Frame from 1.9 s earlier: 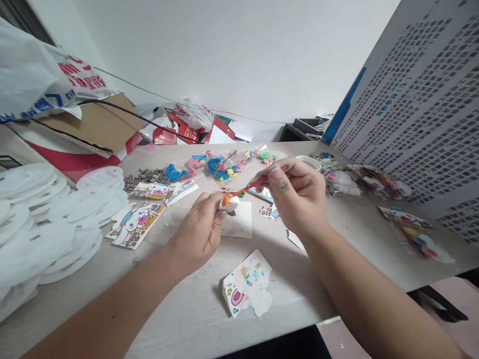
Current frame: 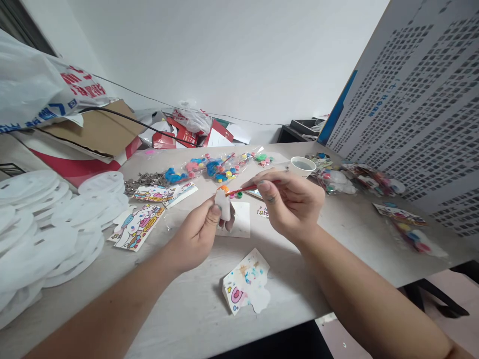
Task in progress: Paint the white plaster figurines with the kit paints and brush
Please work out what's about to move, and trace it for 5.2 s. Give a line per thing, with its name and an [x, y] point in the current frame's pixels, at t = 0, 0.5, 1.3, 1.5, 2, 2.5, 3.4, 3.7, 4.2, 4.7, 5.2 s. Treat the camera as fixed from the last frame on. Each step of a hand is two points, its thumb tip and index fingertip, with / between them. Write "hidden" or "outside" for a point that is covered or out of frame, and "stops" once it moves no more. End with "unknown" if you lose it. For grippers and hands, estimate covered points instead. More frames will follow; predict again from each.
white plaster figurine with orange top: [222, 202] [220, 200] [216, 210] [217, 210] [225, 211] [224, 209] [212, 212] [212, 213] [216, 214] [219, 213] [219, 212]
left hand: [221, 206]/[229, 222] [214, 199]/[227, 216] [220, 212]/[215, 232] [221, 214]/[213, 234] [225, 212]/[231, 232] [223, 207]/[232, 227] [218, 226]/[211, 238] [219, 225]/[211, 237] [221, 220]/[218, 236] [224, 219]/[222, 238] [225, 221]/[224, 237]
right hand: [260, 187]/[253, 186] [256, 192]/[250, 189] [255, 193]/[250, 192] [259, 192]/[255, 190] [261, 179]/[261, 196] [263, 173]/[262, 195] [259, 185]/[260, 198] [263, 181]/[261, 195] [262, 183]/[262, 196] [266, 183]/[266, 197] [264, 187]/[267, 200]

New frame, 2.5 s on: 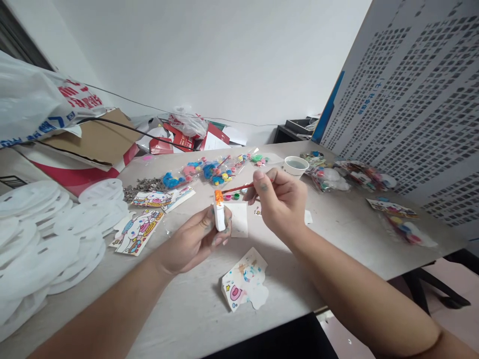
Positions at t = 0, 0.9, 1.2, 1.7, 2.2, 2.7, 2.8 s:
white plaster figurine with orange top: [219, 210] [207, 214] [207, 215] [211, 216] [214, 215] stops
left hand: [218, 209]/[228, 227] [214, 227]/[207, 238] [214, 226]/[207, 237] [216, 221]/[213, 237] [219, 220]/[217, 238] [220, 222]/[219, 237] [221, 219]/[222, 235]
right hand: [253, 175]/[254, 195] [250, 186]/[251, 199] [252, 183]/[252, 196] [252, 185]/[253, 197] stops

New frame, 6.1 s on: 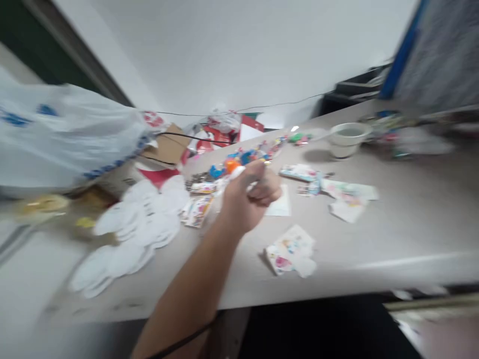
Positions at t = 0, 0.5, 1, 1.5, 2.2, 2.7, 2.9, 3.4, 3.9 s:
white plaster figurine with orange top: [233, 170] [242, 169] [249, 177] [254, 184] [257, 175] [258, 176] [258, 176] [257, 177] [249, 182]
thin red paintbrush: hidden hidden [291, 57] [273, 164] [275, 159] [269, 166] [269, 166] [277, 157] [268, 168]
left hand: [270, 151]/[248, 186] [283, 169]/[254, 189] [290, 180]/[259, 195] [287, 189]/[273, 207] [288, 170]/[276, 186] [288, 172]/[276, 187] [287, 173]/[276, 187] [286, 176]/[274, 188] [276, 196]/[254, 206]

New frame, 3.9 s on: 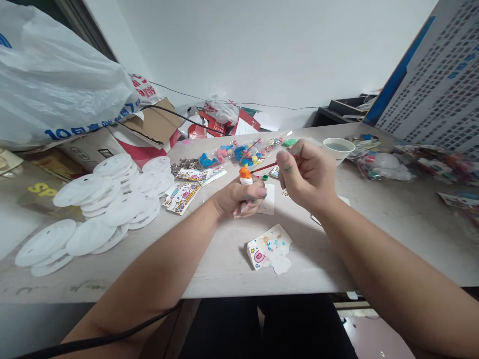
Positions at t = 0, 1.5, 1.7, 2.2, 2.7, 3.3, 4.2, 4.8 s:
white plaster figurine with orange top: [245, 177] [250, 175] [250, 175] [252, 174] [254, 174] [252, 174] [237, 165] [245, 155]
thin red paintbrush: [268, 166] [273, 161] [269, 164] [269, 165] [269, 165] [272, 167] [258, 163] [282, 145]
left hand: [271, 195]/[246, 202] [269, 184]/[260, 190] [277, 185]/[265, 188] [280, 185]/[269, 189] [287, 185]/[274, 187] [285, 186]/[270, 189] [241, 167]/[244, 172] [252, 160]/[249, 163]
right hand: [282, 155]/[293, 171] [285, 146]/[296, 166] [269, 154]/[287, 169] [270, 157]/[288, 169] [276, 159]/[288, 168] [275, 165]/[291, 173] [254, 166]/[262, 171] [302, 140]/[302, 154]

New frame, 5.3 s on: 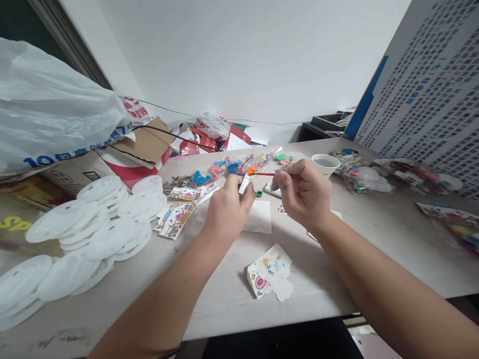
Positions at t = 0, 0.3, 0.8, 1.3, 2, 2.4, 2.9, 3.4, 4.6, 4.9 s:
white plaster figurine with orange top: [246, 181] [247, 181] [246, 178] [249, 177] [250, 180] [247, 181] [247, 180] [247, 181] [228, 176] [242, 180]
thin red paintbrush: [269, 174] [268, 176] [268, 176] [273, 176] [273, 175] [274, 174] [272, 176] [269, 179] [253, 176] [264, 175]
left hand: [251, 185]/[245, 188] [253, 186]/[246, 189] [252, 184]/[247, 186] [257, 180]/[254, 188] [248, 182]/[256, 185] [244, 182]/[255, 188] [251, 179]/[248, 195] [252, 179]/[250, 194] [229, 175]/[233, 180] [248, 182]/[247, 189]
right hand: [278, 174]/[282, 183] [276, 176]/[281, 185] [277, 175]/[282, 185] [280, 174]/[286, 183] [280, 176]/[288, 184] [284, 175]/[293, 185] [279, 179]/[286, 188] [274, 185]/[274, 188] [257, 175]/[257, 182] [273, 174]/[269, 177]

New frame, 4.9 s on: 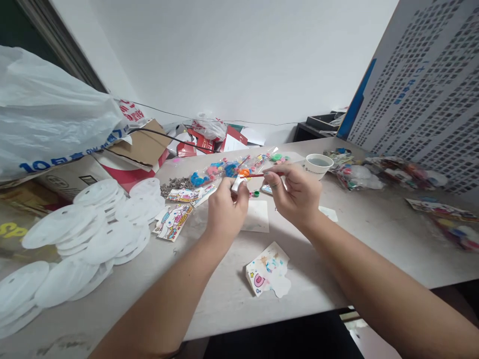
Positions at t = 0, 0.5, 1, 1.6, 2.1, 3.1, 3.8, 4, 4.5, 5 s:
white plaster figurine with orange top: [239, 181] [245, 182] [243, 181] [243, 179] [243, 177] [214, 171] [233, 177] stops
thin red paintbrush: [260, 176] [265, 172] [265, 172] [266, 175] [264, 175] [247, 187] [251, 176] [254, 176] stops
left hand: [246, 183]/[244, 189] [249, 187]/[248, 189] [247, 185]/[244, 189] [247, 181]/[247, 185] [242, 174]/[250, 184] [209, 167]/[221, 179] [228, 173]/[238, 188] [227, 173]/[238, 188] [228, 174]/[231, 182] [231, 178]/[240, 180]
right hand: [269, 175]/[266, 177] [274, 171]/[270, 171] [274, 172]/[270, 173] [272, 174]/[269, 178] [270, 175]/[267, 179] [249, 183]/[249, 190] [259, 177]/[252, 180] [261, 176]/[255, 181] [263, 178]/[256, 183] [263, 180]/[257, 183]

